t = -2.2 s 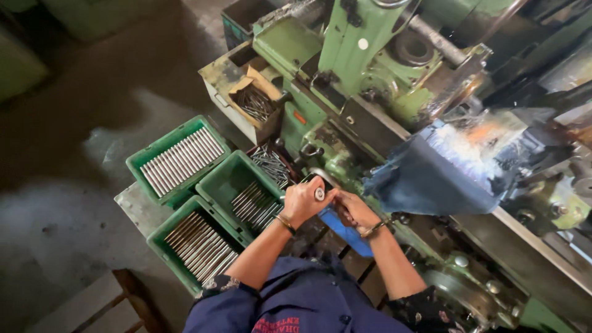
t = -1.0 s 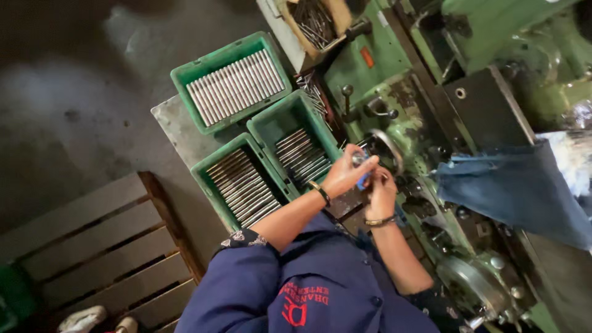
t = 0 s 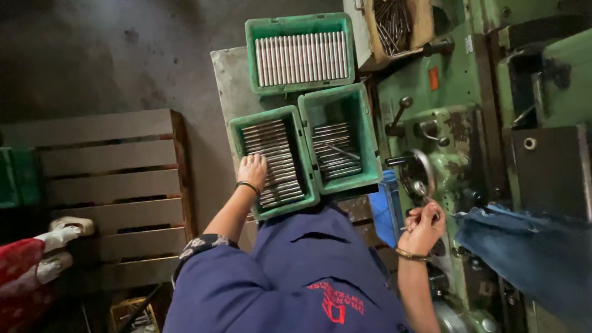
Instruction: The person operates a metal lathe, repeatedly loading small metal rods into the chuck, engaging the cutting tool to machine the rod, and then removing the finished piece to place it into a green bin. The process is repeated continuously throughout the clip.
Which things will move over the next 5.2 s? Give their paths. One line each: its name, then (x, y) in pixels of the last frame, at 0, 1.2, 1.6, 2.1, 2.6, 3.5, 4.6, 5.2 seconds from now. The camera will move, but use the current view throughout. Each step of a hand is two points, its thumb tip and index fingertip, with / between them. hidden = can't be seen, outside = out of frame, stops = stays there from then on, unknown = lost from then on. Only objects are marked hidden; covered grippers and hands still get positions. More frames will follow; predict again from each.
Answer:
metal driving dog clamp: (420, 190) (520, 323) outside outside outside (426, 293) outside outside
steel rod: (265, 163) (487, 297) outside outside outside (417, 301) outside outside
small hex key: (405, 228) hidden hidden hidden outside outside hidden hidden
left hand: (262, 165)/(262, 159) (473, 249)/(481, 262) (503, 302)/(488, 316) outside outside (406, 258)/(409, 262) outside outside
right hand: (433, 206)/(429, 204) (471, 284)/(467, 276) (484, 332)/(476, 319) outside outside outside outside outside

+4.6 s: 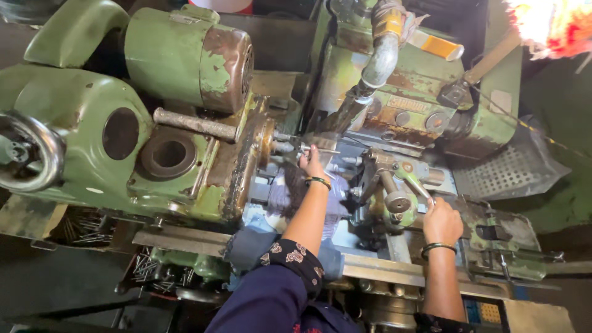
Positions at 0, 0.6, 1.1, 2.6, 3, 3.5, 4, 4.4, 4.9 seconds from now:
metal driving dog clamp: hidden hidden (300, 163) (301, 155) (285, 233) (290, 293) (210, 330) outside (199, 294)
steel rod: hidden hidden (319, 175) (335, 174) (340, 292) (299, 332) outside outside outside
left hand: (311, 145)/(310, 147) (312, 148)/(310, 149) (310, 150)/(311, 148) (312, 151)/(308, 146) (303, 238)/(302, 228) (308, 291)/(298, 289) (219, 330)/outside (151, 328)/outside outside
right hand: (430, 200)/(435, 206) (433, 201)/(437, 205) (432, 200)/(439, 206) (449, 285)/(445, 282) (420, 272)/(424, 272) (333, 274)/(323, 274) (233, 309)/(230, 325) outside/(177, 332) (207, 305)/(207, 305)

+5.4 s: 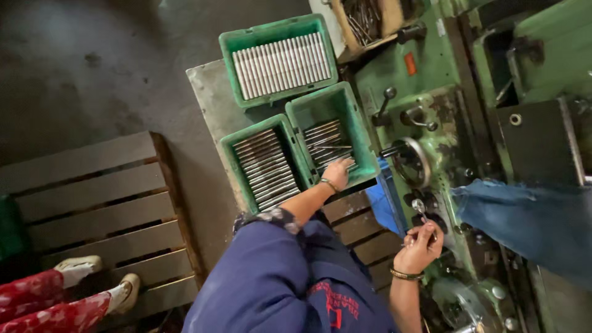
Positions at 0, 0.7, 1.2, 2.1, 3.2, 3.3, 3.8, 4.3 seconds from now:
metal driving dog clamp: (419, 207) (402, 199) (440, 231) (477, 304) outside outside outside outside
steel rod: (342, 166) (352, 175) hidden hidden hidden hidden hidden hidden
steel rod: hidden (272, 162) (388, 210) (466, 298) outside outside outside outside
small hex key: (407, 243) hidden hidden hidden outside outside outside outside
left hand: (349, 169)/(355, 159) (268, 167)/(268, 164) (399, 157)/(405, 186) (490, 287)/(483, 300) outside outside outside outside
right hand: (431, 224)/(427, 222) (416, 216)/(413, 213) (453, 258)/(448, 249) (476, 327)/(484, 325) outside outside outside outside

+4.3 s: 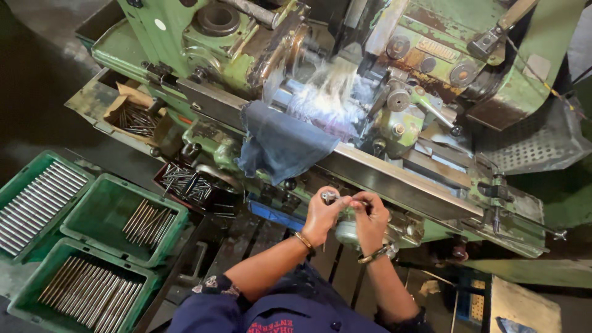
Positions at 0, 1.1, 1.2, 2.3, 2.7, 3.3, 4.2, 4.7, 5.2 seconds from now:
metal driving dog clamp: (328, 196) (244, 190) (258, 178) (328, 94) (329, 95) (330, 94) (328, 94) (326, 87) (322, 92)
steel rod: hidden hidden hidden (350, 103) (350, 103) hidden hidden hidden (335, 114)
steel rod: (326, 222) (265, 203) (278, 196) (346, 102) (346, 102) (349, 102) (347, 102) (344, 95) (341, 99)
small hex key: (361, 203) (392, 205) (389, 197) hidden hidden hidden hidden hidden hidden
tailstock lever with black knob: (437, 114) (437, 114) (437, 114) (427, 132) (426, 130) (425, 131) (424, 130) (423, 129) (417, 126)
left hand: (348, 199)/(339, 200) (261, 199)/(261, 193) (273, 189)/(273, 184) (340, 90)/(343, 98) (340, 94)/(341, 98) (341, 93)/(342, 98) (339, 93)/(340, 98) (337, 88)/(337, 92) (333, 88)/(333, 93)
right hand: (353, 201)/(356, 200) (387, 202)/(379, 196) (396, 198)/(389, 191) (437, 137)/(441, 141) (438, 139)/(441, 142) (437, 141)/(441, 143) (436, 139)/(440, 142) (435, 139)/(438, 143) (428, 142)/(432, 147)

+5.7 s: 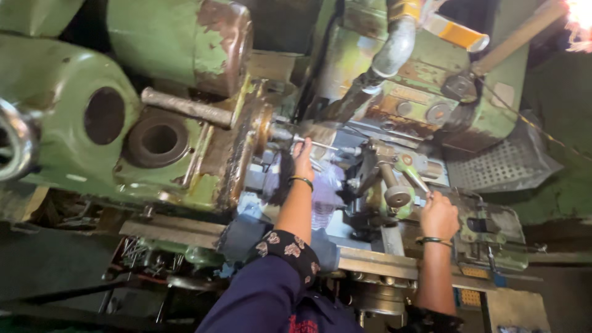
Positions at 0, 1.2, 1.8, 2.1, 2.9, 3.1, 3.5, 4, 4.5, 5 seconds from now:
metal driving dog clamp: (298, 151) (351, 196) (325, 302) (313, 310) outside outside (192, 303) (209, 324) (177, 330) outside
steel rod: (314, 164) (341, 220) (315, 285) (309, 301) (200, 328) (184, 328) (194, 318) (173, 307) (161, 323) (161, 323)
steel rod: (317, 144) (330, 146) (330, 146) (330, 146) hidden hidden hidden hidden hidden hidden
small hex key: hidden hidden hidden hidden outside (217, 315) (227, 322) outside outside hidden
tailstock lever with black knob: (418, 181) (425, 168) stops
left hand: (308, 139)/(307, 136) (345, 199)/(347, 194) (330, 286)/(317, 271) (323, 298)/(313, 297) (217, 315)/(208, 324) (198, 314)/(194, 318) (195, 320)/(196, 312) (171, 310)/(173, 295) outside outside
right hand: (429, 195)/(434, 195) (438, 278)/(436, 281) (395, 267)/(389, 266) (331, 276)/(319, 275) (231, 316)/(228, 318) (211, 318)/(209, 313) (225, 291)/(226, 286) (250, 307)/(250, 302) (219, 308)/(220, 304) (213, 319)/(213, 314)

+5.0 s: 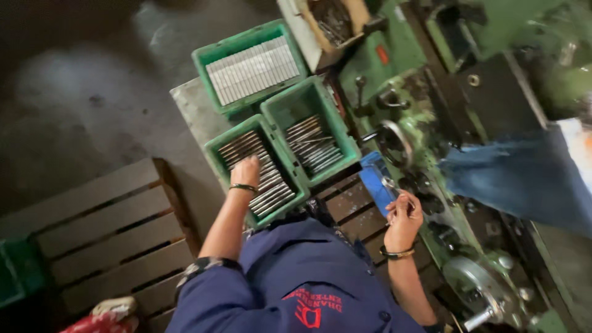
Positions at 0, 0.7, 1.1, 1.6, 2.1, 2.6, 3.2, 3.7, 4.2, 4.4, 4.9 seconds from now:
metal driving dog clamp: (390, 185) (441, 207) (452, 234) (473, 276) (487, 282) (502, 283) (485, 260) (390, 202) (415, 207) (425, 203) (565, 187)
steel rod: (255, 164) (414, 223) (442, 233) (441, 262) (440, 291) (474, 302) (458, 282) (406, 221) (428, 230) (438, 228) (572, 223)
small hex key: hidden hidden hidden hidden (502, 301) (533, 311) (531, 305) (512, 322) (514, 317) (518, 316) (571, 330)
left hand: (259, 162)/(256, 162) (434, 187)/(446, 206) (454, 208)/(457, 232) (492, 262)/(482, 265) (493, 260)/(478, 276) (524, 300)/(506, 290) (490, 271)/(484, 262) (406, 211)/(403, 205) (429, 222)/(426, 210) (439, 222)/(436, 207) (584, 220)/(580, 211)
right hand: (403, 197)/(400, 193) (456, 225)/(452, 219) (464, 254)/(462, 246) (483, 287)/(469, 287) (498, 305)/(509, 302) (531, 307)/(531, 304) (530, 305)/(524, 302) (509, 318)/(506, 313) (512, 313)/(508, 308) (513, 313)/(510, 308) (572, 330)/(569, 328)

